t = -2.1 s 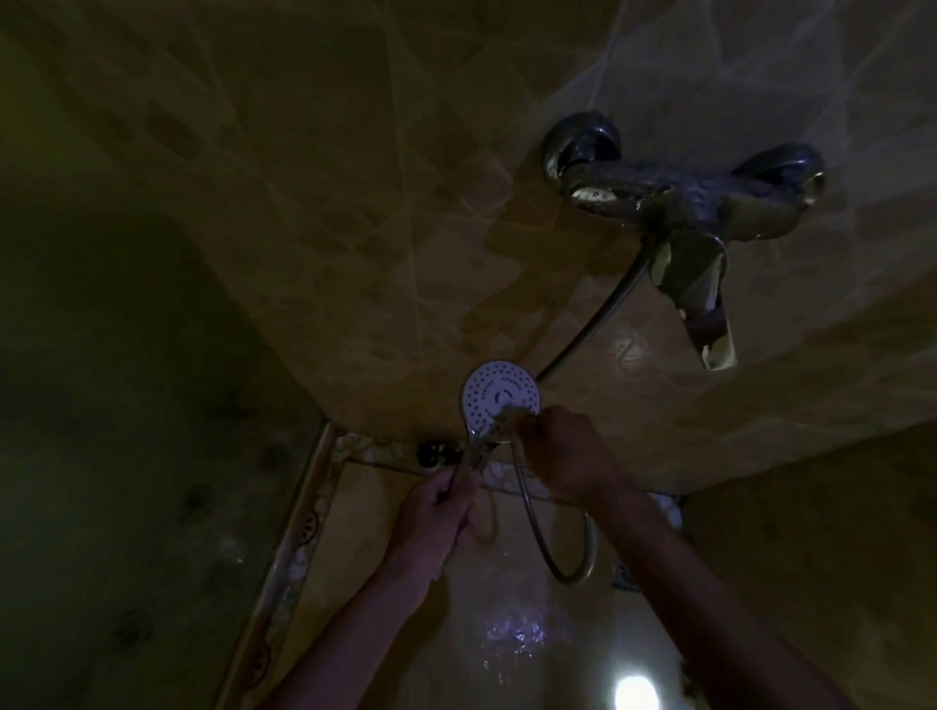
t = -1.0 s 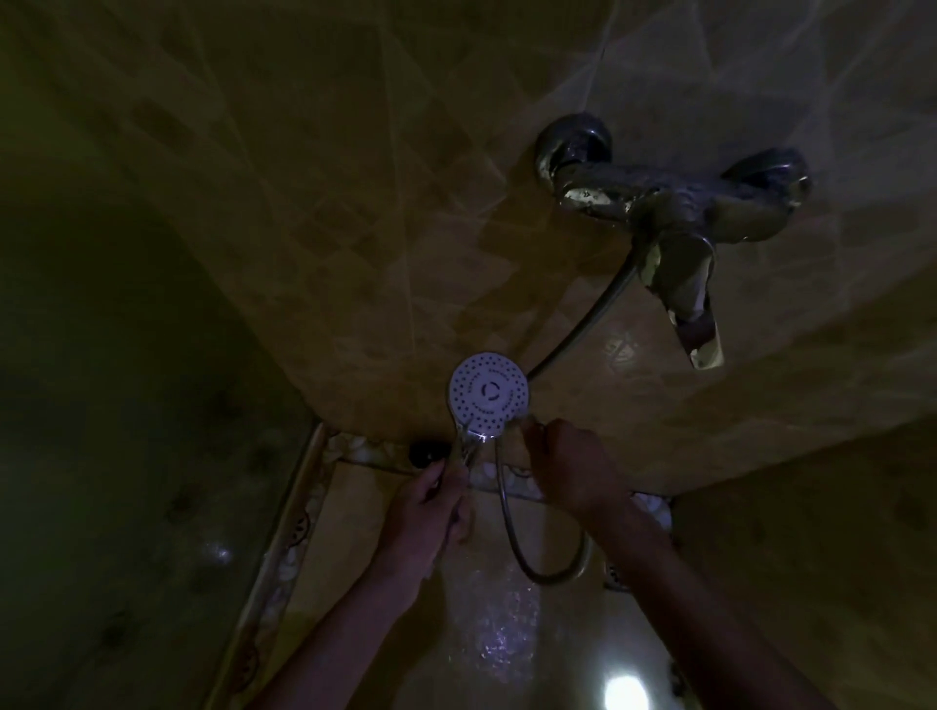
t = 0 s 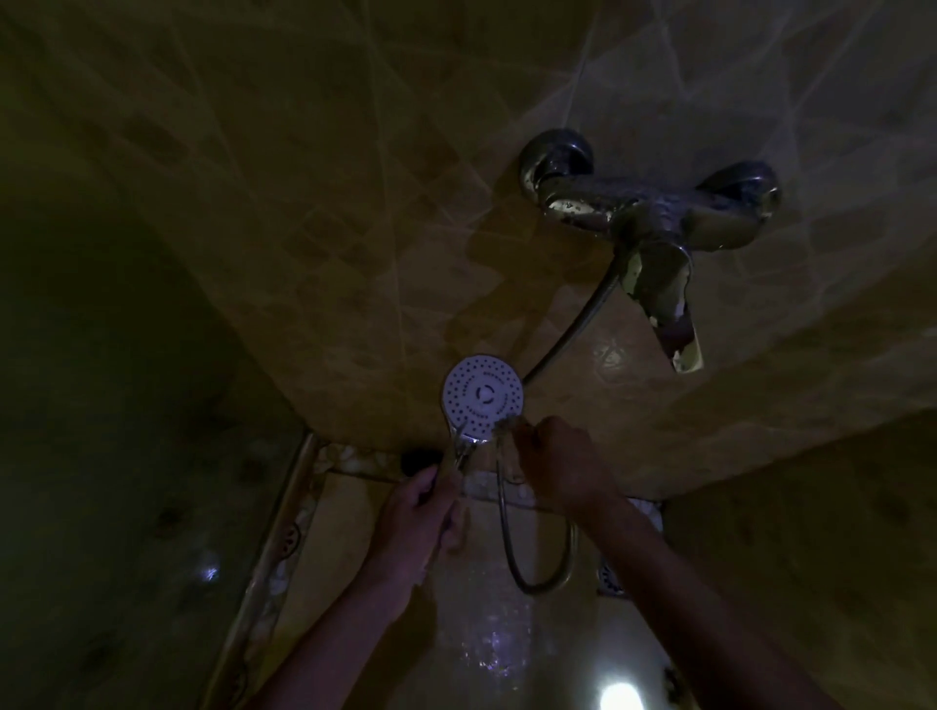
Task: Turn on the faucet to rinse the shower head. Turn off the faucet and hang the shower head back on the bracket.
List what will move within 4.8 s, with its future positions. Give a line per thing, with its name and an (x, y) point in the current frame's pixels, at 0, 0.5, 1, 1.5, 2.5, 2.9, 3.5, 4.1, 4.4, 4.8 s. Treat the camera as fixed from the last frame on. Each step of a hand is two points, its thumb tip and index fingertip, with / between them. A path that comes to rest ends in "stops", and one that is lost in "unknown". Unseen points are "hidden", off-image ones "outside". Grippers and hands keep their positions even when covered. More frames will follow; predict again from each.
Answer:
chrome handheld shower head: (477, 414) (471, 422) (470, 430) (493, 388) (643, 70) hidden hidden hidden hidden hidden
flexible metal shower hose: (524, 587) (519, 592) (520, 622) (568, 602) outside hidden hidden hidden hidden hidden
left hand: (459, 472)/(466, 493) (452, 482)/(460, 502) (449, 487)/(455, 510) (472, 449)/(477, 483) (569, 283)/(654, 407) unknown
right hand: (517, 421)/(526, 443) (520, 427)/(532, 465) (522, 412)/(529, 450) (614, 356)/(634, 385) outside unknown

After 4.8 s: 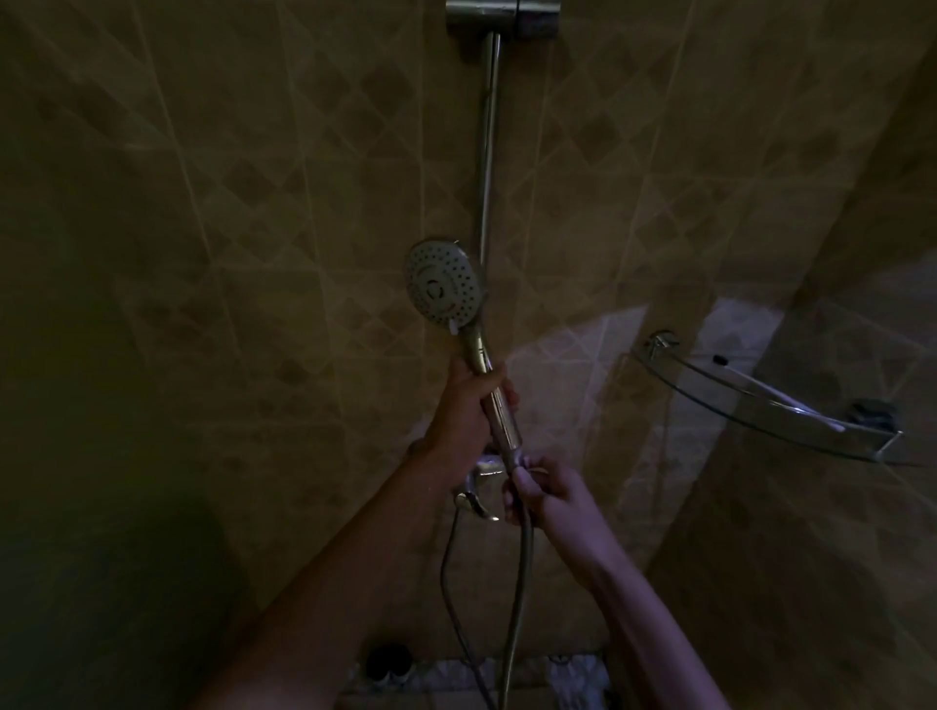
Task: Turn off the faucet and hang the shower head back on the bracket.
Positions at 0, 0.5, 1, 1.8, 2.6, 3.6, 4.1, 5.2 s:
chrome handheld shower head: (463, 319) (468, 325) (493, 320) (496, 313) (507, 308) (477, 321) (497, 328) (468, 334)
flexible metal shower hose: (505, 688) (514, 697) (504, 700) (500, 691) (494, 680) (509, 697) outside outside
left hand: (502, 374)/(496, 363) (495, 377)/(500, 373) (515, 380)/(519, 379) (522, 370)/(520, 378) (501, 367)/(507, 357) (516, 364)/(529, 369) (506, 394)/(515, 395) (504, 390)/(509, 393)
right hand: (514, 470)/(511, 475) (524, 466)/(509, 496) (519, 470)/(501, 491) (509, 474)/(492, 490) (506, 464)/(488, 482) (516, 468)/(496, 484) (522, 479)/(504, 502) (514, 491)/(497, 503)

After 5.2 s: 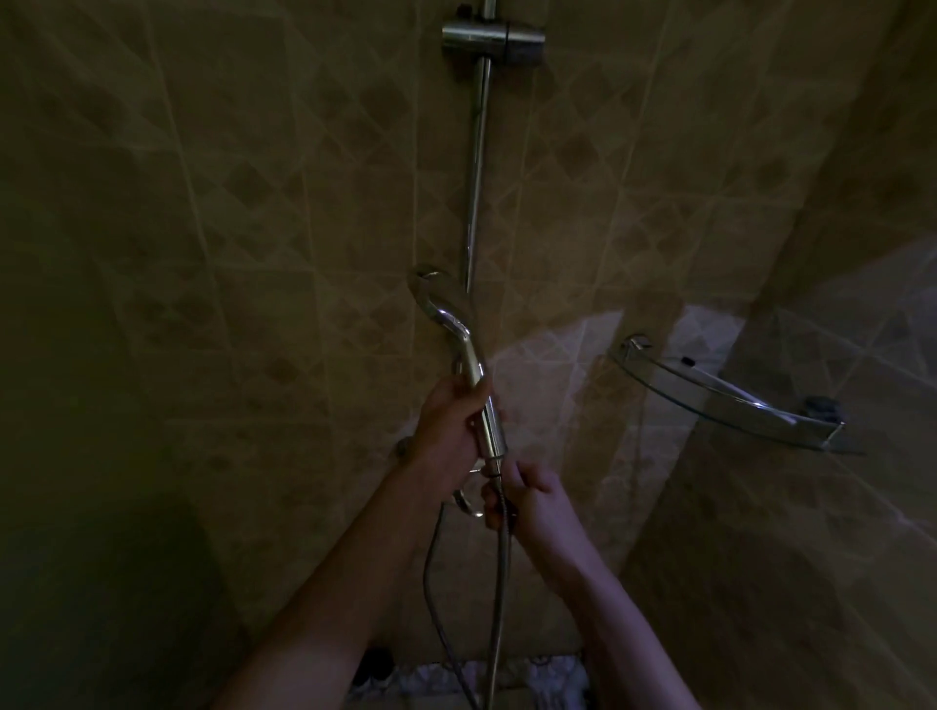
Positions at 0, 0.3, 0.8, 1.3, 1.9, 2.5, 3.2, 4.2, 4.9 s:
chrome handheld shower head: (460, 329) (484, 332) (499, 325) (470, 340) (501, 330) (475, 331) (470, 352) (526, 411) (569, 493)
flexible metal shower hose: (490, 691) (485, 689) (478, 667) (499, 653) (487, 655) (490, 682) (495, 669) (518, 634) (489, 677)
left hand: (492, 380)/(497, 385) (473, 367)/(492, 377) (494, 379)/(508, 378) (489, 369)/(497, 379) (512, 382)/(514, 381) (492, 381)/(511, 372) (490, 399)/(500, 386) (532, 425)/(536, 440) (453, 476)/(457, 487)
right hand: (502, 472)/(486, 481) (494, 468)/(481, 489) (503, 461)/(475, 474) (510, 460)/(488, 479) (507, 462)/(486, 482) (509, 474)/(498, 486) (501, 485)/(488, 496) (528, 460)/(499, 471) (545, 532)/(540, 521)

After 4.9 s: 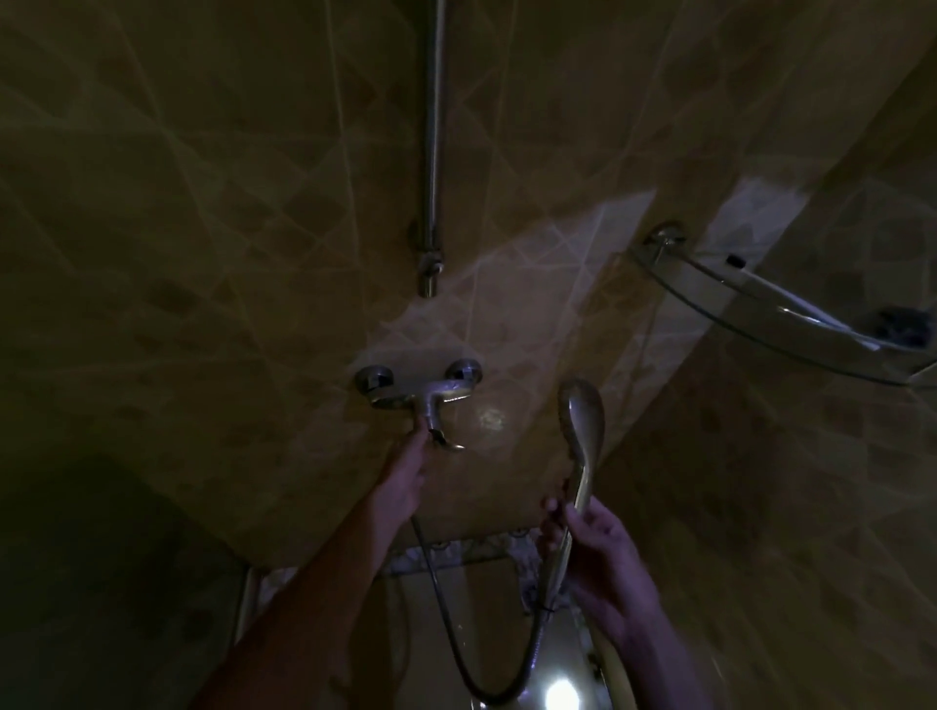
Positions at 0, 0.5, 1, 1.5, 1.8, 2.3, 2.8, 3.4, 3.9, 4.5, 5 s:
chrome handheld shower head: (584, 454) (598, 486) (609, 470) (606, 457) (613, 454) (611, 459) (615, 454) (616, 453) (611, 454) (611, 455) (610, 447)
flexible metal shower hose: (493, 700) (538, 675) (532, 646) (514, 647) (525, 629) (526, 659) (521, 642) (516, 644) (507, 649) (513, 647) (502, 649)
left hand: (429, 419)/(435, 429) (444, 404)/(443, 430) stops
right hand: (555, 509)/(545, 487) (601, 500)/(571, 521) (609, 483)/(579, 502) (608, 469)/(579, 487) (614, 466)/(583, 482) (614, 472)/(585, 495) (616, 470)/(587, 494) (616, 464)/(581, 477) (612, 464)/(577, 481) stops

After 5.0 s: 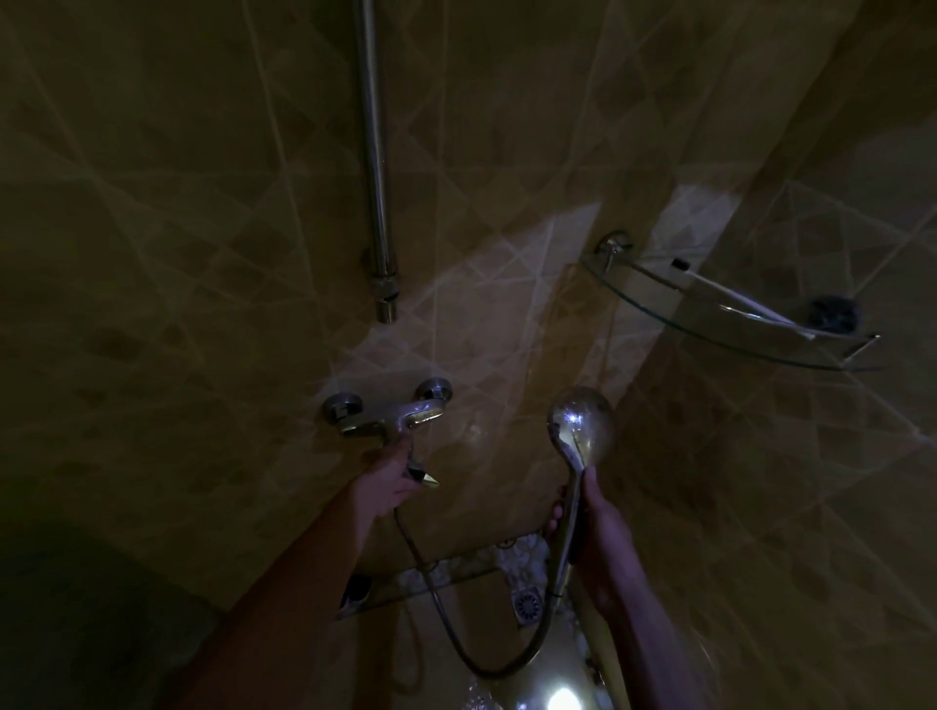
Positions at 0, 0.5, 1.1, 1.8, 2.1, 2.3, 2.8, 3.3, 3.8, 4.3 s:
chrome handheld shower head: (580, 454) (580, 452) (583, 447) (579, 444) (574, 445) (579, 445) (585, 444) stops
flexible metal shower hose: (492, 673) (495, 666) (494, 664) (492, 657) (491, 658) (494, 662) (504, 654) (512, 652) (523, 653) (522, 645)
left hand: (410, 427)/(422, 458) (410, 429)/(408, 446) (422, 425)/(418, 456) (414, 432)/(417, 451) (412, 430)/(415, 443) (413, 428)/(416, 442) (418, 428)/(417, 452) (410, 434)/(411, 454) (413, 426)/(411, 450) (414, 428)/(413, 444)
right hand: (582, 467)/(554, 497) (582, 463)/(555, 494) (586, 458)/(557, 483) (583, 456)/(553, 479) (578, 455)/(550, 483) (584, 456)/(557, 483) (590, 456)/(560, 482) (594, 450)/(566, 479) stops

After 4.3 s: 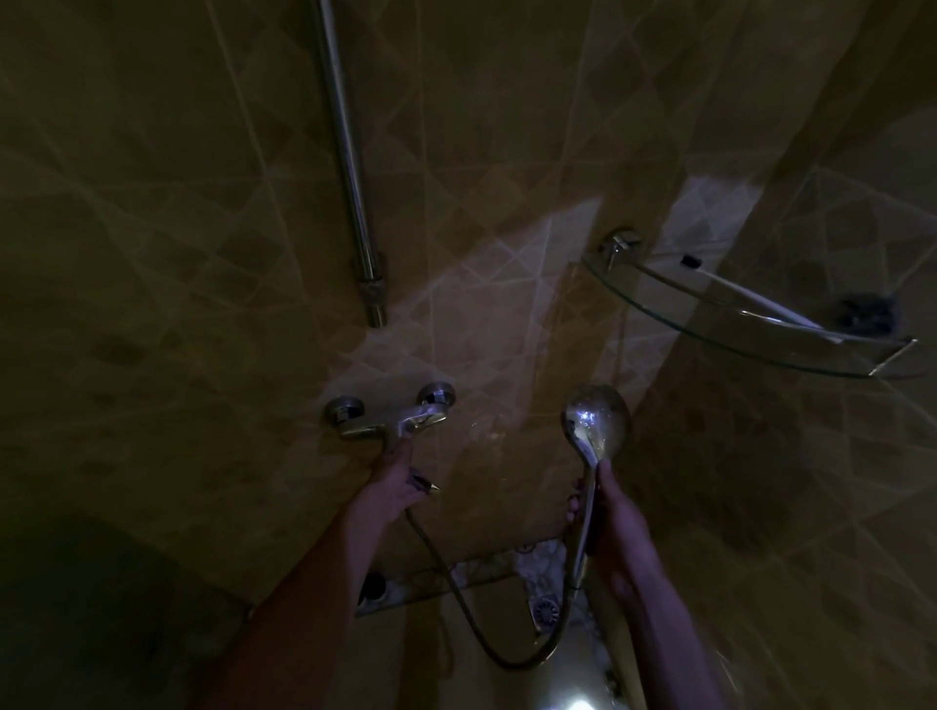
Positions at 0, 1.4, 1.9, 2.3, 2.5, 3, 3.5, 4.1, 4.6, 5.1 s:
chrome handheld shower head: (593, 451) (576, 439) (579, 449) (567, 424) (544, 383) (546, 125) outside hidden hidden hidden
flexible metal shower hose: (511, 665) (493, 651) outside outside outside (504, 503) (495, 288) (441, 82) (399, 16) outside
left hand: (412, 433)/(413, 449) (413, 435)/(416, 439) (418, 440)/(430, 464) (307, 435)/(315, 442) (243, 332)/(250, 340) outside outside outside outside outside
right hand: (596, 459)/(571, 488) (579, 448)/(551, 472) (578, 461)/(552, 477) (541, 467)/(554, 461) (530, 425)/(547, 415) (551, 172)/(539, 185) outside unknown

